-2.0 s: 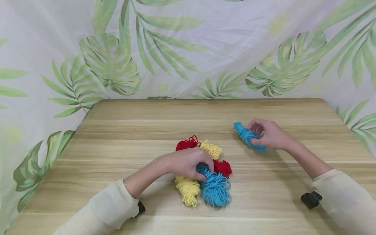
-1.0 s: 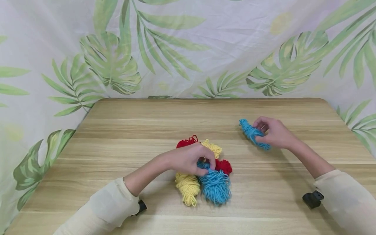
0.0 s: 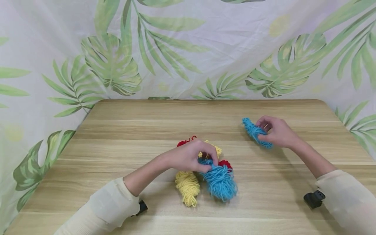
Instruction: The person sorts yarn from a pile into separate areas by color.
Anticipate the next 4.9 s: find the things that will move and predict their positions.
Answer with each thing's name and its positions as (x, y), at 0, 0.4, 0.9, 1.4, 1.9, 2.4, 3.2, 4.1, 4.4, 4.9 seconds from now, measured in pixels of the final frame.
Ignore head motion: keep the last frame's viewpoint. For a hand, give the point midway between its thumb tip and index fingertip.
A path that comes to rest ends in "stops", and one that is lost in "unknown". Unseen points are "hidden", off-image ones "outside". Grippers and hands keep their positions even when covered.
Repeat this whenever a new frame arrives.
slim blue yarn bundle: (257, 133) (260, 132) (264, 130) (271, 129) (276, 131) (278, 133) stops
thick blue yarn bundle: (220, 180) (223, 177) (226, 175) (228, 172) (231, 168) (234, 162) (238, 153) (240, 145) (241, 143) (244, 137)
left hand: (207, 168) (210, 165) (212, 163) (214, 161) (216, 156) (219, 152) (223, 143) (226, 137) (228, 135) (231, 132)
right hand: (249, 132) (251, 131) (255, 128) (262, 127) (267, 129) (269, 130) (269, 129) stops

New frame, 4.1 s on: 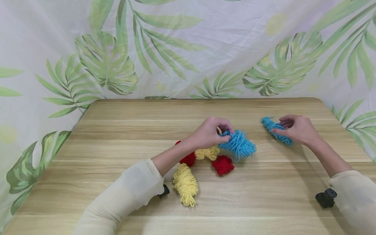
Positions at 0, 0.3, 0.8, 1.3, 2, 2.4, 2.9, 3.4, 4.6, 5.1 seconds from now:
thick blue yarn bundle: (238, 144) (239, 142) (242, 136) (244, 134) (248, 131) (250, 127) (251, 128) (251, 128) (253, 128) (257, 130)
large yellow yarn bundle: (186, 185) (186, 185) (186, 185) (186, 185) (191, 183) (191, 183) (195, 183) (198, 183) (202, 181) (203, 182)
left hand: (224, 136) (226, 134) (228, 131) (231, 129) (234, 127) (238, 124) (239, 125) (239, 124) (242, 124) (247, 127)

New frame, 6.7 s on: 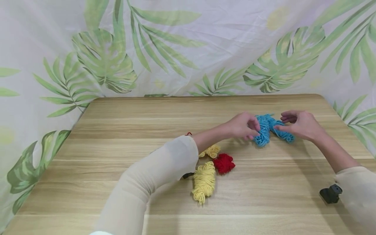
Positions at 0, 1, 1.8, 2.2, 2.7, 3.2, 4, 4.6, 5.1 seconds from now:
left hand: (250, 133) (233, 134) (220, 133) (214, 134) (209, 135) (202, 133) (195, 136) (185, 144) (179, 147)
right hand: (269, 121) (268, 121) (260, 121) (252, 122) (245, 125) (241, 128) (233, 131) (230, 134) (227, 138)

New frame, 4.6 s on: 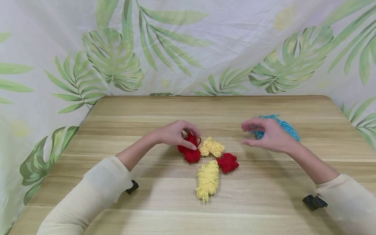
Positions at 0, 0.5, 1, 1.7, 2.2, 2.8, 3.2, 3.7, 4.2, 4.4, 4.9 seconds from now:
larger red yarn bundle: (190, 148) (190, 148) (190, 146) (188, 135) (191, 128) (195, 120) (197, 118) (197, 115) (197, 113) (196, 112) (197, 110)
left hand: (190, 142) (183, 145) (182, 143) (180, 132) (181, 126) (184, 118) (186, 116) (186, 113) (186, 111) stops
right hand: (234, 134) (232, 137) (231, 140) (230, 142) (230, 144) (229, 146) (228, 147) (227, 148) (225, 149) (225, 150) (224, 152)

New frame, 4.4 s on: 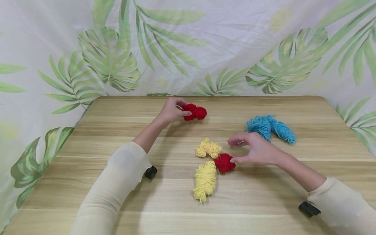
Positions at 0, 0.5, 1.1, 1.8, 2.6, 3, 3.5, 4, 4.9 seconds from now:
small red yarn bundle: (224, 163) (224, 163) (224, 163) (224, 163) (225, 164) (225, 165) (226, 164) (228, 161) (230, 150)
left hand: (183, 110) (183, 108) (182, 111) (179, 113) (176, 113) (174, 114) stops
right hand: (222, 150) (221, 152) (220, 155) (218, 158) (219, 161) (220, 161) (224, 160) (225, 156) (226, 144)

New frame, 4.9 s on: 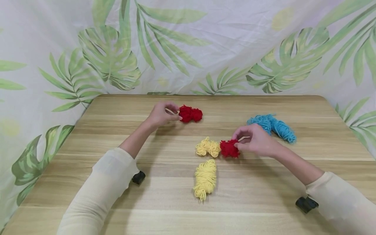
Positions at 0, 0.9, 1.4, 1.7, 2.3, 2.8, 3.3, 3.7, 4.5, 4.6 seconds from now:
small red yarn bundle: (230, 149) (229, 139) (227, 134) (226, 130) (222, 126) (220, 123) (219, 121) (218, 120) (213, 118) (212, 118)
left hand: (173, 115) (179, 122) (184, 127) (187, 130) (191, 133) (194, 138) (195, 139) (197, 141) (198, 144) (199, 144)
right hand: (226, 143) (227, 134) (225, 130) (224, 127) (220, 123) (218, 120) (216, 118) (215, 117) (210, 115) (210, 115)

